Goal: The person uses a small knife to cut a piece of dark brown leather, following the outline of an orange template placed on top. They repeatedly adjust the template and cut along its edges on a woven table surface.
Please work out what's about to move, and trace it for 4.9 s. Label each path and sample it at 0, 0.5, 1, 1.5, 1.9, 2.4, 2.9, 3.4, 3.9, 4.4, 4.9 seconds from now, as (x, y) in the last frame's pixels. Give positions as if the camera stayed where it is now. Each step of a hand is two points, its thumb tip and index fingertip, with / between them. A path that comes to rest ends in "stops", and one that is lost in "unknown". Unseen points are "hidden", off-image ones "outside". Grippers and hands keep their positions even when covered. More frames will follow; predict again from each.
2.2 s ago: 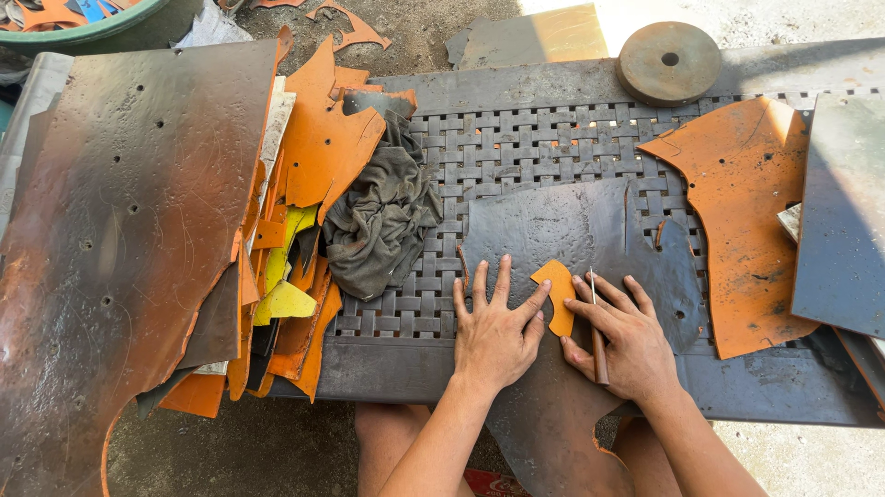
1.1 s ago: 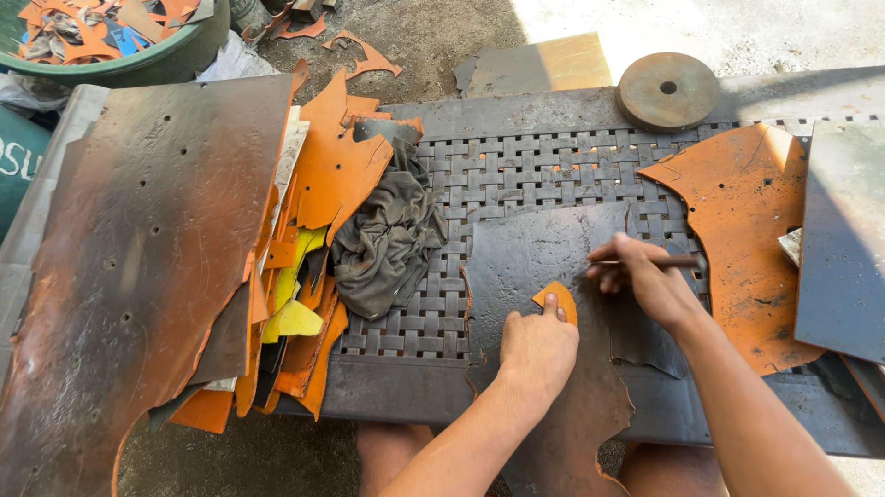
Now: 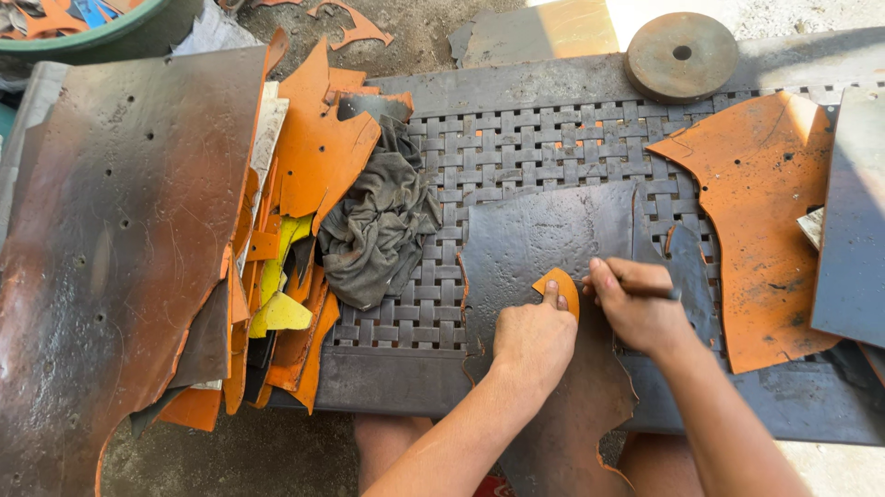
small curved orange template: (560, 287) (563, 280) (560, 279) (556, 277) (557, 308) (559, 322) (562, 328) (563, 307) (561, 306) (539, 354) (552, 400)
thin knife with brown handle: (636, 289) (641, 419) (587, 436) (730, 406) (593, 258) (560, 264) (517, 291) (570, 228) (565, 221) (699, 341) (688, 334)
left hand: (555, 326)/(553, 306) (564, 319)/(562, 318) (576, 316)/(580, 315) (580, 325)/(586, 319) (609, 333)/(591, 320) (608, 344)/(590, 332) (601, 341)/(587, 327) (581, 335)/(573, 321) (592, 334)/(581, 331) (551, 403)/(542, 388) (507, 395)/(526, 346)
right hand: (592, 265)/(592, 284) (606, 378)/(596, 371) (562, 397)/(564, 378) (698, 363)/(671, 351) (550, 266)/(570, 284) (528, 288)/(559, 302) (497, 294)/(509, 287) (538, 226)/(551, 252) (534, 226)/(557, 246) (667, 316)/(674, 303) (671, 317)/(679, 305)

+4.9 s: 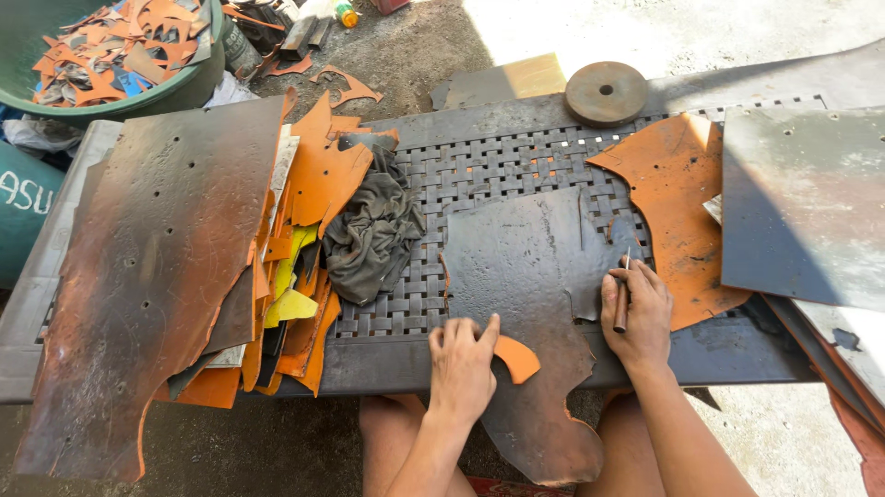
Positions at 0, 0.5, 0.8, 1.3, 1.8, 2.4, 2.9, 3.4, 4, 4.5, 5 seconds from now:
small curved orange template: (516, 356) (541, 300) (558, 278) (558, 275) (556, 275) (555, 275) (565, 268) (575, 263) (581, 264) (534, 299) (567, 308)
thin knife with brown handle: (622, 295) (611, 312) (598, 309) (597, 309) (597, 309) (596, 308) (604, 298) (610, 295) (608, 309) (582, 331) (604, 356)
irregular dark brown leather sheet: (532, 315) (537, 305) (533, 300) (535, 291) (535, 291) (535, 291) (535, 291) (535, 291) (539, 294) (503, 286) (498, 289)
left hand: (479, 355)/(493, 313) (533, 316)/(529, 287) (551, 294)/(545, 265) (547, 290)/(546, 263) (548, 290)/(549, 265) (525, 292)/(548, 265) (553, 283)/(549, 258) (549, 282)/(559, 260) (561, 293)/(532, 246) (511, 305)/(508, 248) (564, 334)/(568, 297)
right hand: (607, 282)/(614, 273) (577, 307)/(588, 281) (561, 313)/(574, 284) (561, 310)/(572, 286) (561, 310)/(571, 285) (561, 310)/(571, 285) (571, 299)/(581, 272) (591, 291)/(595, 269) (588, 296)/(592, 278) (552, 333)/(565, 308) (572, 346)/(580, 324)

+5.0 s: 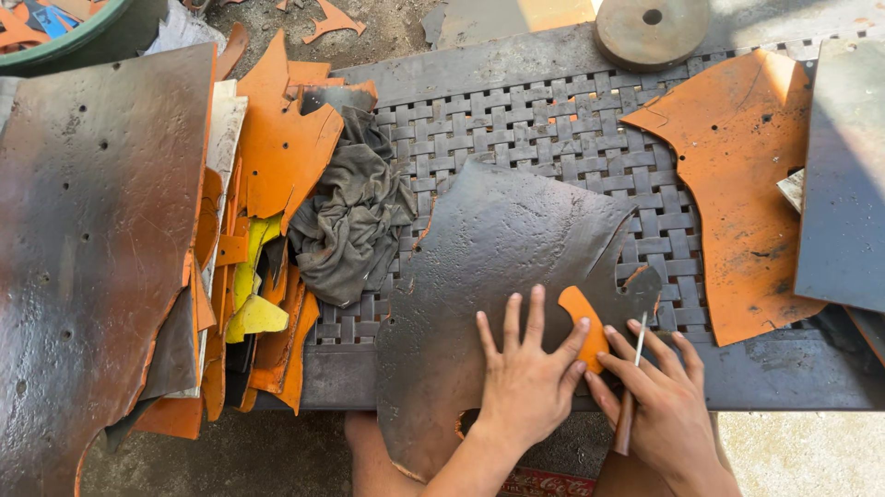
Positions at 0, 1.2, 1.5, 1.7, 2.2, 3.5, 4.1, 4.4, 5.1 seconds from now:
small curved orange template: (585, 326) (566, 294) (566, 294) (566, 294) (566, 294) (562, 289) (559, 291) (558, 289) (566, 292)
thin knife with brown handle: (629, 393) (594, 334) (608, 343) (639, 377) (654, 359) (609, 331) (606, 334) (604, 332) (665, 261)
left hand: (581, 362)/(587, 317) (510, 412)/(478, 306) (516, 400)/(485, 310) (513, 397)/(488, 313) (514, 397)/(495, 317) (549, 321)/(545, 268) (547, 317)/(541, 268) (545, 315)/(548, 272) (555, 317)/(553, 274)
right hand: (590, 378)/(601, 350) (534, 367)/(589, 301) (555, 360)/(623, 315) (582, 362)/(644, 358) (599, 341)/(640, 342) (559, 338)/(599, 333) (555, 341)/(594, 336) (553, 340)/(592, 335) (640, 235)/(610, 247)

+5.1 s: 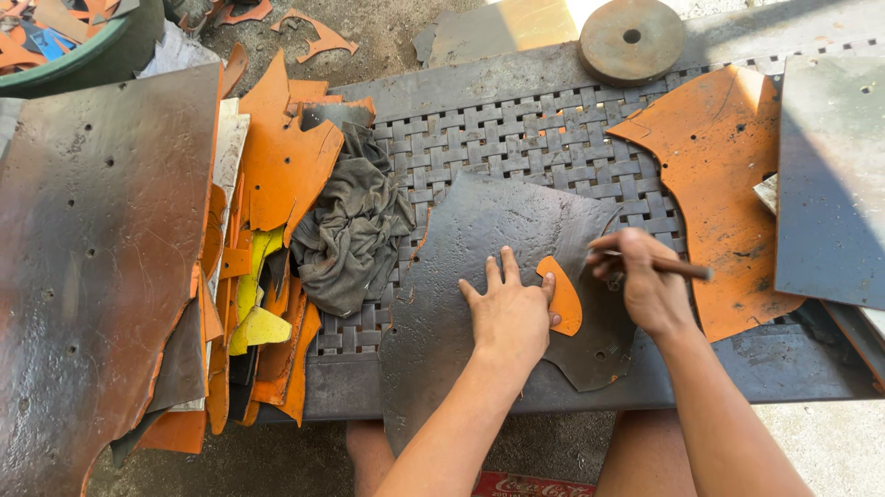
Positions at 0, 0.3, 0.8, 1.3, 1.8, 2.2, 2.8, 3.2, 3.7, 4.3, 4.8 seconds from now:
small curved orange template: (563, 295) (564, 293) (561, 293) (565, 314) (569, 322) (562, 317) (554, 311) (553, 311) (550, 305) (550, 294) (550, 296)
thin knife with brown handle: (657, 264) (624, 257) (624, 347) (613, 379) (599, 382) (696, 382) (533, 261) (532, 254) (519, 236) (532, 208) (600, 209)
left hand: (554, 320)/(550, 278) (556, 318)/(548, 276) (553, 316)/(545, 271) (543, 303)/(542, 297) (557, 303)/(558, 299) (560, 303)/(560, 296) (562, 322)/(572, 315) (566, 321)/(579, 312) (559, 325)/(576, 320) (549, 325)/(555, 308) (557, 323)/(549, 297)
right hand: (632, 240)/(604, 252) (589, 239)/(573, 256) (593, 308)/(591, 317) (588, 346)/(573, 341) (567, 348)/(557, 341) (661, 323)/(641, 324) (505, 273)/(537, 285) (507, 275)/(527, 277) (488, 254)/(512, 251) (504, 220)/(526, 238) (566, 205)/(575, 226)

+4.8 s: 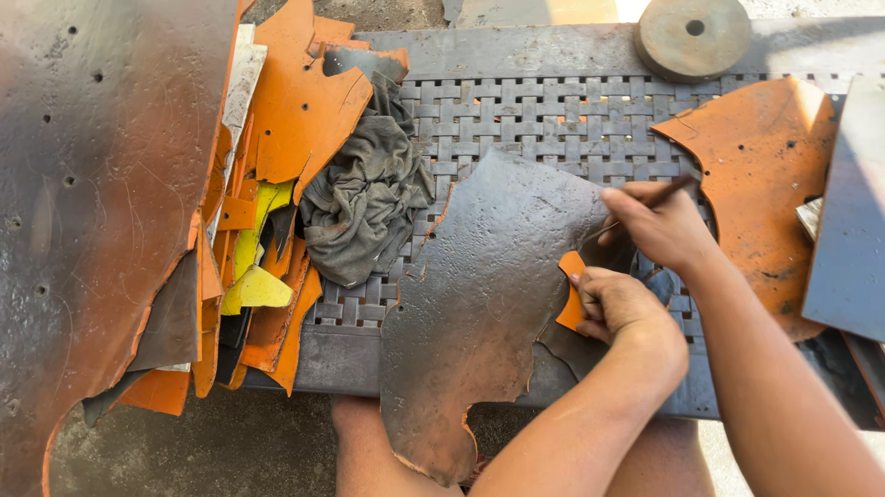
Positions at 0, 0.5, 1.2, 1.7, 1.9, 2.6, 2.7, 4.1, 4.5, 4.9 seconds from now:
small curved orange template: (573, 290) (542, 328) (583, 334) (624, 311) (626, 314) (648, 319) (645, 320) (616, 349) (553, 309) (523, 292)
thin knife with brown handle: (646, 204) (676, 354) (687, 357) (687, 362) (693, 362) (690, 368) (687, 366) (696, 368) (662, 359) (660, 349)
irregular dark brown leather sheet: (506, 293) (506, 293) (509, 288) (508, 294) (511, 293) (506, 292) (507, 294) (503, 305) (487, 279) (481, 278)
left hand: (578, 319)/(572, 291) (553, 373)/(526, 318) (559, 343)/(566, 304) (642, 357)/(592, 297) (620, 340)/(608, 301) (625, 345)/(621, 297) (616, 333)/(622, 294) (625, 393)/(572, 298) (524, 335)/(526, 293) (499, 329)/(489, 304)
right hand: (610, 195)/(613, 219) (651, 334)/(667, 326) (670, 344)/(675, 329) (682, 350)/(678, 340) (687, 351)/(683, 342) (685, 353)/(679, 345) (682, 353)/(678, 346) (681, 345)/(684, 338) (633, 348)/(644, 338) (636, 334)/(653, 341)

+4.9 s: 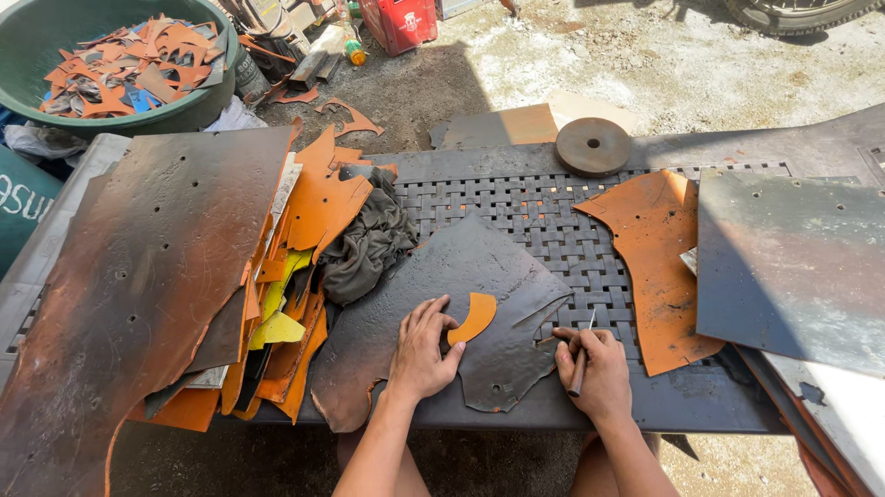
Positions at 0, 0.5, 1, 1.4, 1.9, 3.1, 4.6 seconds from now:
small curved orange template: (477, 318) (451, 315) (444, 323) (449, 326) (510, 341) (516, 349) (512, 354)
thin knife with brown handle: (581, 359) (581, 359) (581, 359) (581, 356) (580, 352) (578, 353) (543, 384)
left hand: (460, 346)/(452, 327) (429, 326)/(425, 325) (426, 319)/(422, 314) (449, 308)/(447, 289) (493, 357)/(498, 314) (484, 361)/(498, 337) (501, 381)/(507, 347)
right hand: (563, 348)/(575, 353) (561, 347)/(574, 353) (562, 346)/(573, 355) (562, 343)/(574, 352) (561, 340)/(573, 348) (559, 337)/(571, 347) (520, 368)/(524, 352)

